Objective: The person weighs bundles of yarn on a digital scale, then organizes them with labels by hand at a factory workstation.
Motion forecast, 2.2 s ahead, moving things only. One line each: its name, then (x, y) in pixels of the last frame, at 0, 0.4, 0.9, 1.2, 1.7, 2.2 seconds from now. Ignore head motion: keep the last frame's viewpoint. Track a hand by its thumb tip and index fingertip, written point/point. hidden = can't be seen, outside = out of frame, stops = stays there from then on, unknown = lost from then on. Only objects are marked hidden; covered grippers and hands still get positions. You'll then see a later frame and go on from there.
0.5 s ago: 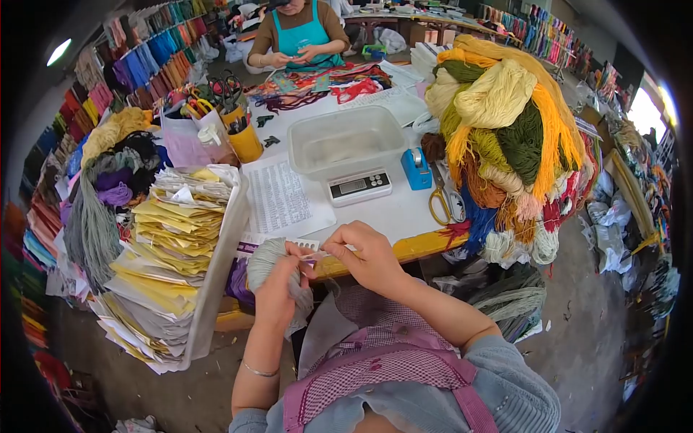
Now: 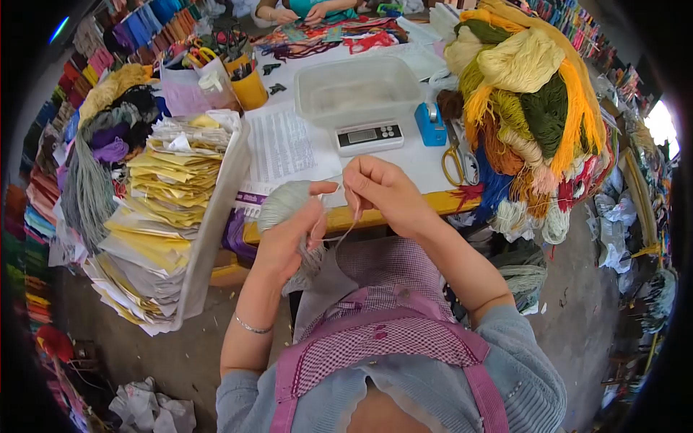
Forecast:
pale grey yarn skein: (290, 225) (276, 227) (263, 234) stops
small white label tag: (335, 193) (310, 213) (294, 194) (308, 196) stops
left hand: (318, 203)/(331, 192) (296, 188)/(306, 193) (266, 205)/(305, 184) (282, 211)/(295, 197) stops
right hand: (350, 173)/(349, 189) (360, 172)/(358, 193) (308, 210)/(300, 217) (308, 221)/(302, 218) (308, 217)/(306, 217) (315, 207)/(311, 210)

